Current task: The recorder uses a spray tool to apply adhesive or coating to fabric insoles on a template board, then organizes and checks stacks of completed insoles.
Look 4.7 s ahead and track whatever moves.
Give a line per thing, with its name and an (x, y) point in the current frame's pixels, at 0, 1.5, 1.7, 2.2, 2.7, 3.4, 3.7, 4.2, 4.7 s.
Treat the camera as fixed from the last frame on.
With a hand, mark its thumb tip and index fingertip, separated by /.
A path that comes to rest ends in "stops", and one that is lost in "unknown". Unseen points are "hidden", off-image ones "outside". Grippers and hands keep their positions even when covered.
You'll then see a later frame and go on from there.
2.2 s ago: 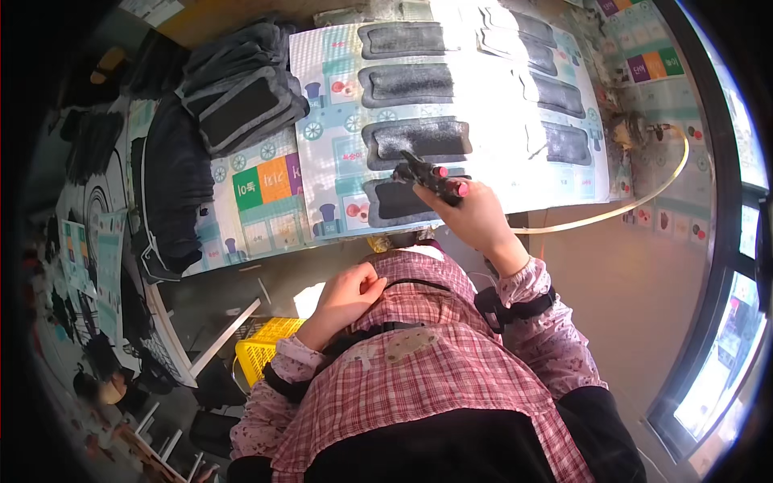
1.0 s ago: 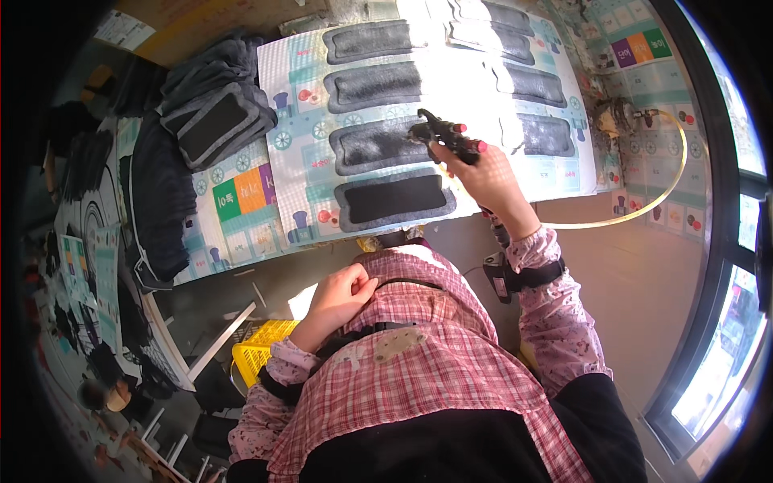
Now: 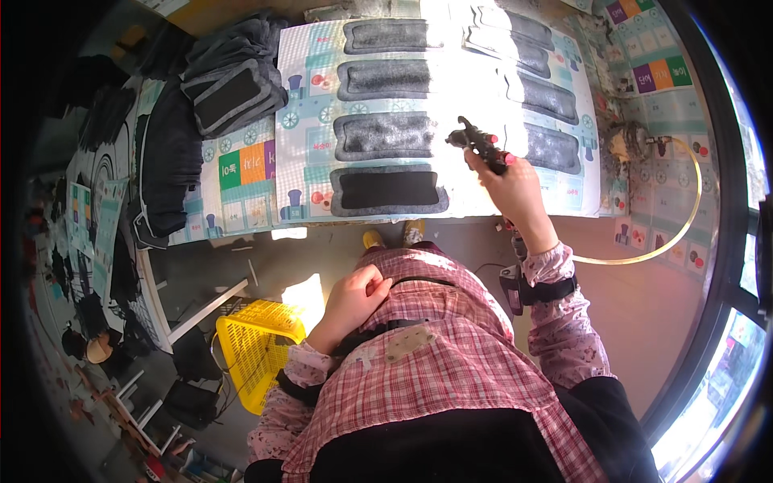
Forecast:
black spray gun with red knobs: (481, 145) (405, 198) (388, 193) (481, 200) (482, 198) (470, 215) (412, 203) (428, 189) (590, 195)
left hand: (391, 283)/(377, 287) (374, 323)/(363, 324) (375, 323)/(364, 324) (372, 321)/(359, 323) (371, 320)/(359, 323) (373, 318)/(360, 321) (376, 318)/(363, 320) (375, 317)/(362, 316) (384, 304)/(371, 304)
right hand: (470, 155)/(481, 165) (394, 215)/(412, 216) (381, 213)/(403, 214) (470, 212)/(479, 220) (473, 213)/(482, 223) (461, 226)/(467, 227) (404, 219)/(426, 222) (422, 207)/(433, 208) (579, 204)/(577, 200)

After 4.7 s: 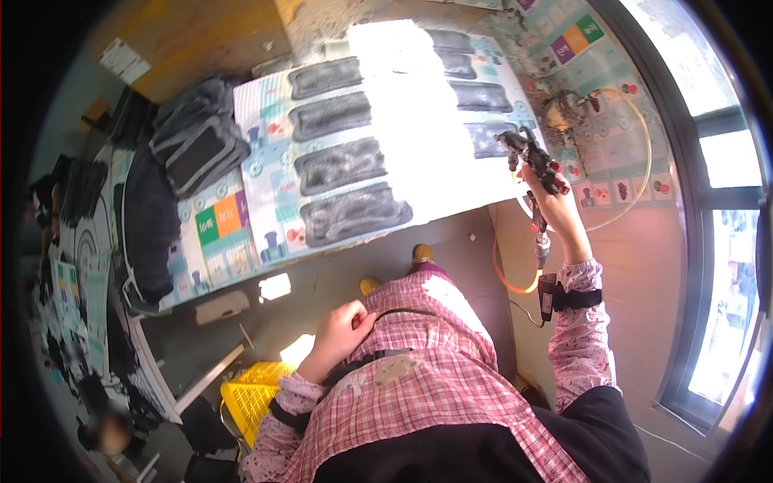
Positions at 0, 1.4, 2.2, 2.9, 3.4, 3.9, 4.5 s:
black spray gun with red knobs: (534, 159) (524, 58) (545, 153) hidden hidden hidden (535, 159)
large teal mat with fruit pictures: (97, 308) (97, 308) (97, 308) (97, 308) (97, 308) (95, 314) (51, 308)
left hand: (376, 318)/(363, 321) (440, 262)/(430, 268) (441, 259)/(431, 263) (251, 273)/(241, 271) (123, 358)/(126, 357) (106, 350)/(107, 344) (80, 370)/(75, 349)
right hand: (526, 170)/(525, 169) (511, 74)/(516, 92) (546, 182)/(553, 161) (522, 137)/(523, 119) (459, 89)/(448, 70) (219, 14)/outside (73, 323)/(78, 299)

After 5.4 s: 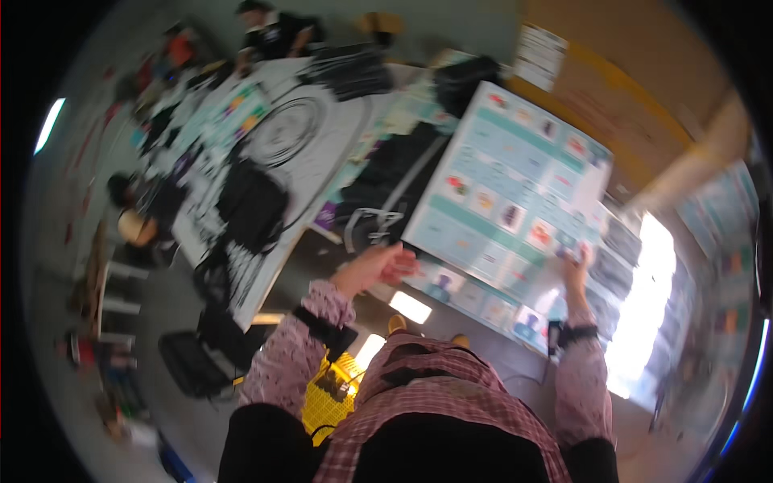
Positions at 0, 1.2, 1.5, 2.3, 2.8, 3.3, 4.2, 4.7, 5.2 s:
large teal mat with fruit pictures: (513, 193) (531, 207) stops
small teal mat with purple, orange and green blocks: (232, 117) (236, 119) (229, 108) (324, 87) (419, 167) (435, 173) stops
grey-black fabric insole: (601, 316) (601, 316) (601, 316) (601, 316) (601, 316) (601, 316) (601, 316) (601, 316) (619, 354)
left hand: (399, 245)/(411, 257) (248, 130)/(253, 132) (235, 109)/(238, 107) (315, 183)/(319, 170) (376, 227)/(380, 226) (523, 319)/(524, 319) (540, 342)/(533, 341) (545, 335)/(537, 335) (532, 336)/(526, 334)
right hand: (569, 249)/(587, 240) (667, 308)/(697, 316) (648, 359)/(689, 382) (553, 284)/(568, 283) (569, 303)/(582, 302) (617, 364)/(619, 359) (606, 361)/(608, 351) (601, 379)/(602, 370) (598, 383)/(597, 376)

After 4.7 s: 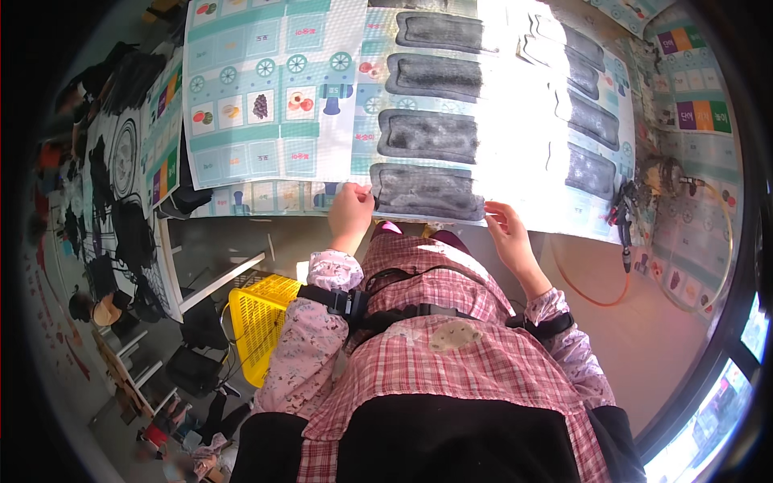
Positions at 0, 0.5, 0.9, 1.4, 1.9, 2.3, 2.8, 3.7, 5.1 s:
grey-black fabric insole: (426, 191) (427, 191) (433, 191) (459, 152) outside (233, 10) stops
left hand: (372, 191)/(364, 195) (369, 196)/(362, 196) (373, 197)/(370, 195) (380, 153)/(388, 136) (184, 32)/(194, 17) (194, 33)/(201, 30) (165, 50)/(169, 45) (381, 165)/(374, 155) (372, 159)/(365, 159)
right hand: (489, 220)/(489, 206) (486, 226)/(484, 215) (466, 235)/(451, 232) (515, 193)/(470, 178) outside (346, 19)/(355, 14) (389, 138)/(409, 118) (452, 194)/(452, 182) (476, 193)/(476, 181)

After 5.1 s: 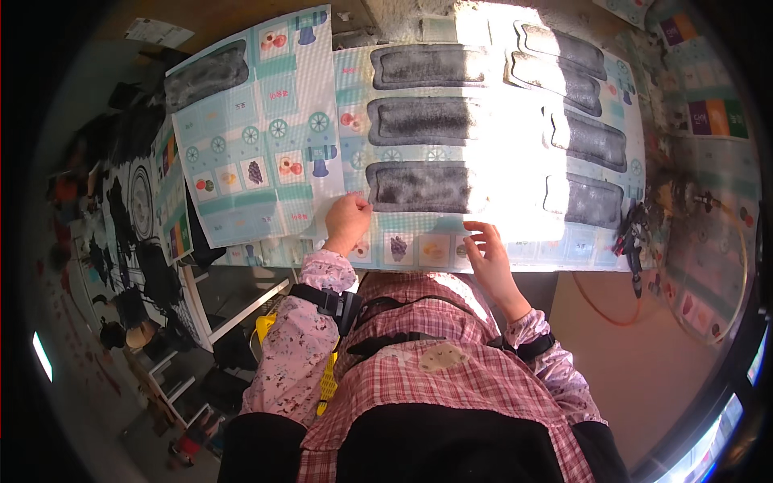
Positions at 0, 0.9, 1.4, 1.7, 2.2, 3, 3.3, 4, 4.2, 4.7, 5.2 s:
grey-black fabric insole: (424, 187) (424, 187) (424, 185) (445, 175) (375, 126) (203, 132) stops
left hand: (368, 208)/(363, 207) (373, 204)/(362, 204) (385, 199)/(376, 204) (419, 156)/(413, 172) (312, 171)/(306, 191) (165, 147)/(173, 140) (164, 153)/(174, 145) (376, 150)/(370, 137) (374, 154)/(365, 143) (370, 147)/(357, 134) (366, 140)/(358, 138)
right hand: (469, 241)/(468, 229) (417, 263)/(414, 247) (425, 264)/(417, 233) (427, 263)/(418, 232) (501, 174)/(459, 156) (320, 112)/(325, 92) (432, 148)/(435, 130) (426, 132)/(420, 116) (433, 169)/(427, 149) (436, 213)/(432, 193) (446, 211)/(442, 192)

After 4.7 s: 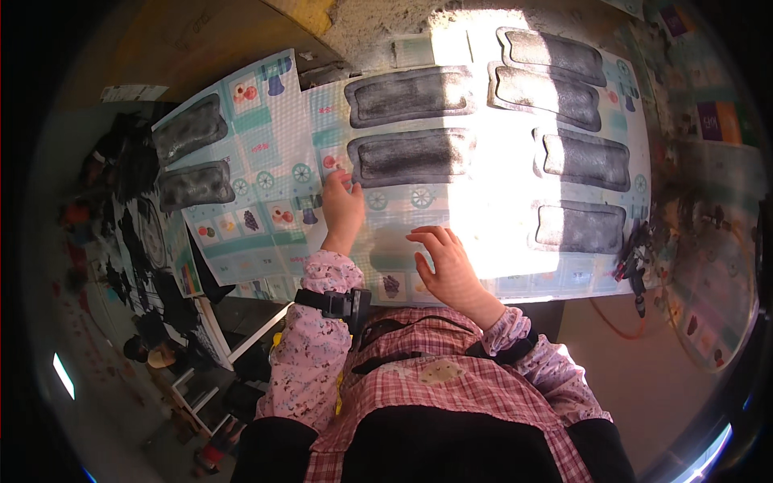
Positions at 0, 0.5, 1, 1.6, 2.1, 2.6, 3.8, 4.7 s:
grey-black fabric insole: (409, 157) (409, 157) (409, 157) (417, 148) (310, 157) (223, 222) (212, 229) (212, 229)
left hand: (357, 184)/(344, 172) (353, 177)/(345, 175) (351, 181)/(344, 182) (368, 141)/(379, 138) (213, 197)/(236, 169) (195, 246)/(196, 244) (181, 234)/(200, 227) (342, 107)/(345, 97)
right hand: (422, 257)/(416, 238) (431, 254)/(426, 236) (433, 254)/(428, 236) (391, 253)/(389, 216) (481, 149)/(419, 142) (256, 202)/(262, 206) (272, 212)/(281, 209) (427, 224)/(429, 202)

